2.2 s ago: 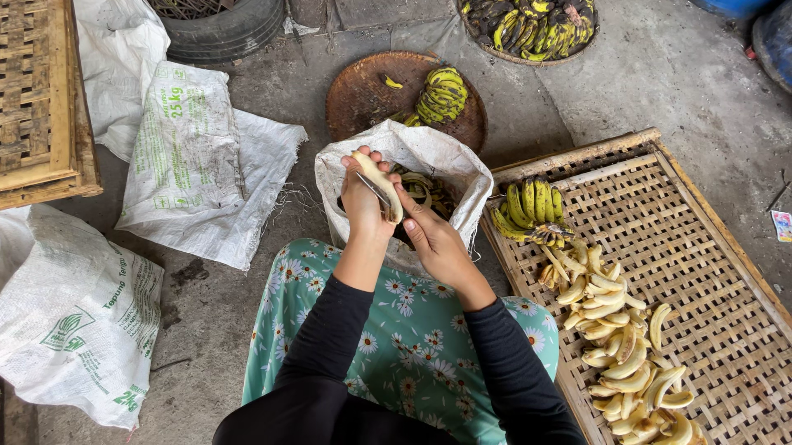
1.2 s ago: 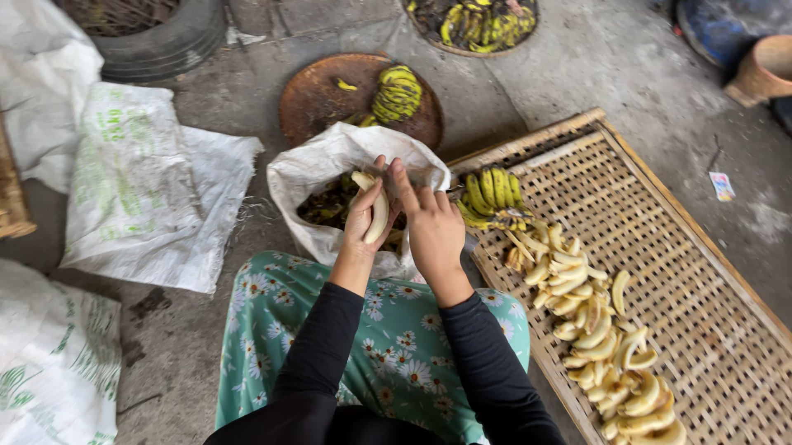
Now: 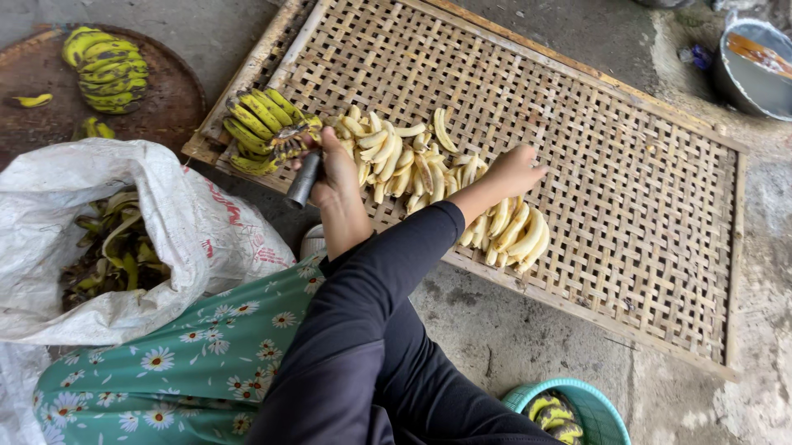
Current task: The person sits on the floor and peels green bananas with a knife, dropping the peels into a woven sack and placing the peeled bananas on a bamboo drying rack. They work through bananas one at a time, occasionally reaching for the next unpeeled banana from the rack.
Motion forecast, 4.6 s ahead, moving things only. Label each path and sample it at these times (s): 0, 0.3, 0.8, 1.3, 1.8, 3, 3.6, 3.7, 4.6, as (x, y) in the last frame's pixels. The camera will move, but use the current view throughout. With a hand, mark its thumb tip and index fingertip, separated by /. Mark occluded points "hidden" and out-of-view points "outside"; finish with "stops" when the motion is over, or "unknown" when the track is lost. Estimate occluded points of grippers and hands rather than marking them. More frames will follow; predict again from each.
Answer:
knife with dark handle: (312, 161) (405, 157) (462, 142) (406, 97) (155, 203) (57, 206) (82, 186) (84, 189) (113, 168)
small green banana: hidden hidden (266, 159) (282, 155) (170, 187) (93, 247) (67, 240) (61, 235) (32, 245)
left hand: (554, 166)/(533, 164) (418, 54)/(422, 26) (290, 164)/(262, 146) (265, 125)/(284, 129) (143, 181)/(157, 165) (60, 246)/(56, 226) (29, 250)/(44, 232) (60, 242)/(45, 221) outside
right hand: (333, 119)/(319, 127) (436, 143)/(420, 136) (487, 135)/(480, 128) (410, 94)/(406, 72) (159, 219)/(128, 160) (36, 242)/(42, 224) (59, 213)/(59, 209) (63, 215)/(68, 213) (83, 193)/(83, 174)

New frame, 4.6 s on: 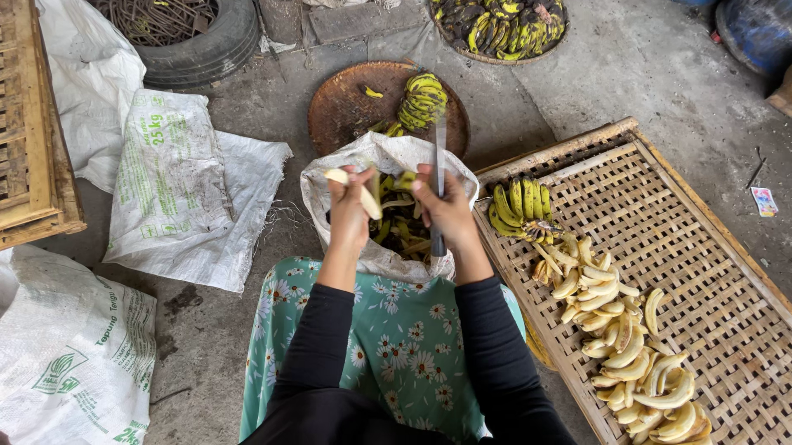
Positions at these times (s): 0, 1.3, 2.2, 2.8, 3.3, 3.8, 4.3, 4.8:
knife with dark handle: (439, 183) (395, 209) (388, 206) (391, 193) (479, 220) (437, 241) (473, 243) (657, 349)
small green banana: (356, 189) (359, 175) (378, 183) (393, 203) (410, 211) (652, 320) (682, 410) hidden
left hand: (351, 171)/(354, 162) (312, 151)/(337, 142) (333, 152)/(359, 149) (364, 173)/(388, 164) (386, 178)/(412, 163) (682, 327)/(672, 318) (734, 443)/(729, 387) (650, 189)/(657, 171)
right hand: (416, 185)/(419, 174) (402, 218)/(394, 184) (400, 221)/(393, 189) (400, 213)/(395, 181) (463, 217)/(467, 174) (455, 215)/(444, 212) (493, 230)/(483, 226) (673, 345)/(680, 344)

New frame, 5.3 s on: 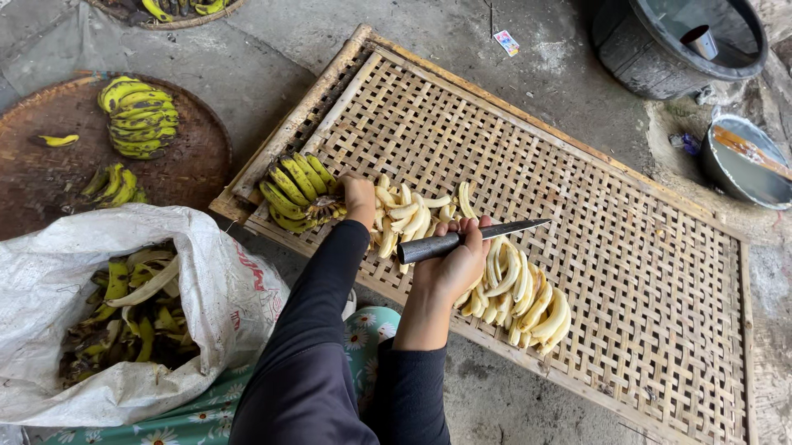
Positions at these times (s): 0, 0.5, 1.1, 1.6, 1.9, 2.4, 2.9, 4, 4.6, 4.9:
knife with dark handle: (475, 236) (447, 214) (179, 268) (112, 273) (131, 263) (183, 260) (117, 283) (148, 265) (165, 240) (152, 254)
small green banana: (346, 188) (321, 133) (153, 266) (86, 291) (92, 299) outside (84, 297) (129, 304) (146, 328) (110, 321)
left hand: (358, 184)/(347, 180) (323, 133)/(328, 128) (166, 267)/(138, 243) (128, 286)/(91, 270) (72, 303)/(64, 282) outside (79, 304)/(66, 283) (94, 308)/(107, 279) (141, 316)/(122, 282) (41, 319)/(68, 293)
right hand: (475, 223)/(487, 215) (450, 198)/(454, 182) (178, 284)/(159, 218) (119, 296)/(118, 250) (139, 248)/(115, 266) (171, 231)/(162, 251) (108, 295)/(102, 281) (122, 294)/(126, 286) (135, 259)/(137, 250) (143, 260)/(128, 234)

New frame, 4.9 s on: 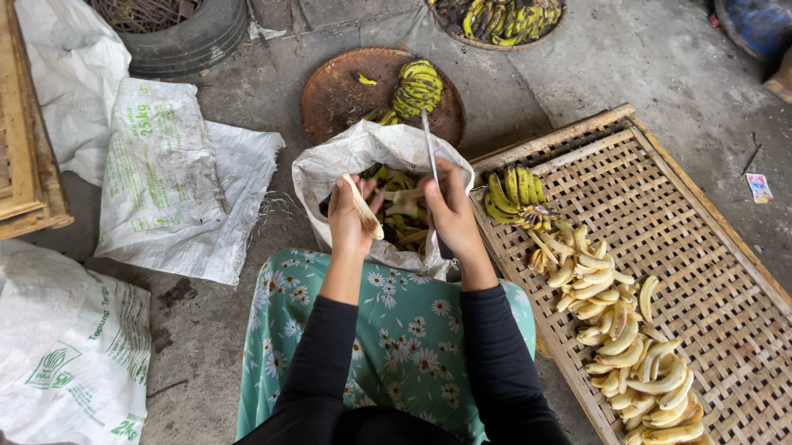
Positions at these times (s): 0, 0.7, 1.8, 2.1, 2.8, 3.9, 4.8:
knife with dark handle: (436, 180) (377, 215) (387, 184) (465, 205) (459, 226) (605, 284) (597, 262)
small green banana: (361, 206) (343, 177) (387, 203) (409, 198) (639, 360) hidden hidden
small green banana: hidden hidden hidden hidden hidden (481, 192) (508, 207)
left hand: (339, 181)/(354, 175) (313, 155)/(329, 145) (362, 174)/(388, 157) (412, 175)/(416, 157) (661, 379)/(658, 351) (485, 245)/(485, 197) (518, 202)/(509, 201)
right hand: (434, 180)/(430, 161) (395, 231)/(378, 203) (398, 213)/(395, 182) (461, 204)/(461, 158) (472, 211)/(468, 205) (637, 290)/(631, 281) (616, 261)/(618, 254)

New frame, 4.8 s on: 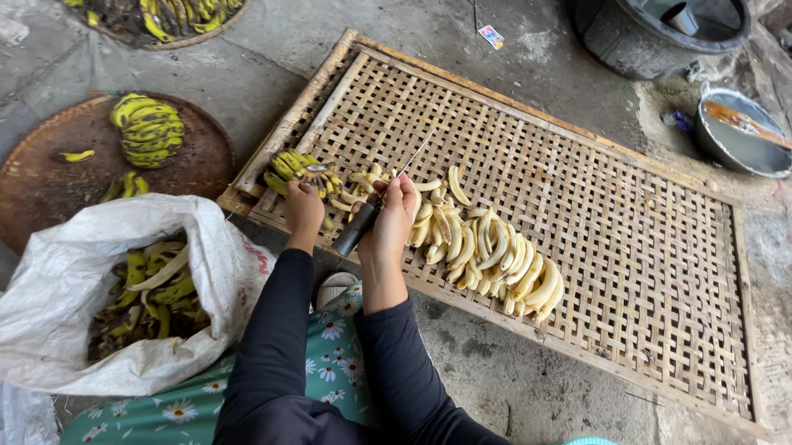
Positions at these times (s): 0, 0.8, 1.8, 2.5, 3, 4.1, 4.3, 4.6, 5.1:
knife with dark handle: (386, 193) (199, 280) (179, 254) (132, 265) (154, 249) (167, 250) (152, 261) (180, 210) (193, 216)
small green banana: (301, 189) (174, 267) (178, 319) (163, 308) (166, 298) (111, 283) (112, 287) (171, 303) (127, 303)
bunch of green bananas: (301, 173) (286, 180) stops
left hand: (303, 180)/(299, 182) (150, 265)/(178, 253) (164, 324)/(170, 292) (144, 301)/(144, 282) (140, 299)/(152, 277) (84, 282)/(77, 274) (89, 282)/(87, 274) (158, 302)/(154, 272) (102, 301)/(101, 279)
right hand: (396, 183)/(397, 174) (207, 295)/(173, 243) (164, 261)/(164, 251) (120, 295)/(124, 286) (147, 271)/(149, 267) (144, 274)/(138, 243) (149, 271)/(138, 258) (181, 211)/(170, 203) (184, 218)/(184, 209)

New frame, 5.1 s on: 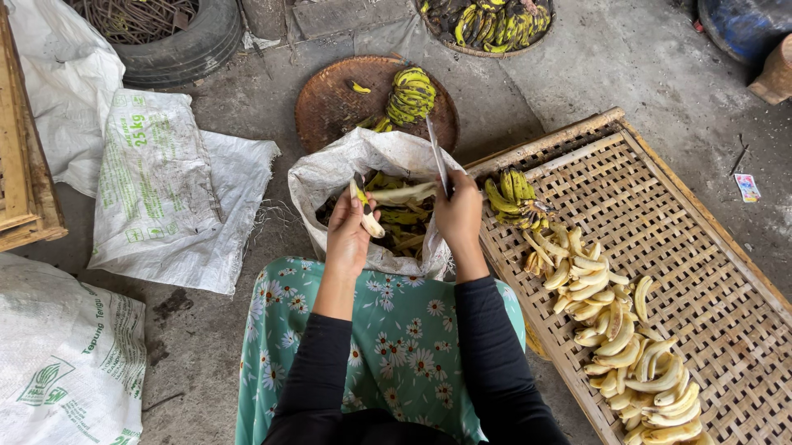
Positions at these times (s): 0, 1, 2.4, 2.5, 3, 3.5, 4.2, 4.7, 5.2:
knife with dark handle: (444, 183) (378, 207) (383, 223) (385, 230) (381, 223) (377, 210) (452, 220) (477, 241) (476, 256)
small green banana: (365, 210) (354, 194) (350, 185) (350, 183) (352, 185) (377, 202) (406, 208) (597, 247) (669, 375)
left hand: (358, 199)/(362, 184) (322, 179)/(331, 160) (310, 167)/(329, 148) (310, 164)/(328, 147) (311, 165)/(330, 156) (343, 166)/(361, 167) (374, 181)/(410, 160) (617, 236)/(617, 224) (715, 385)/(697, 339)
right hand: (439, 180)/(442, 175) (387, 223)/(380, 191) (396, 237)/(384, 202) (394, 239)/(380, 203) (392, 235)/(379, 202) (395, 224)/(384, 190) (431, 217)/(427, 176) (500, 214)/(492, 212) (499, 236)/(497, 240)

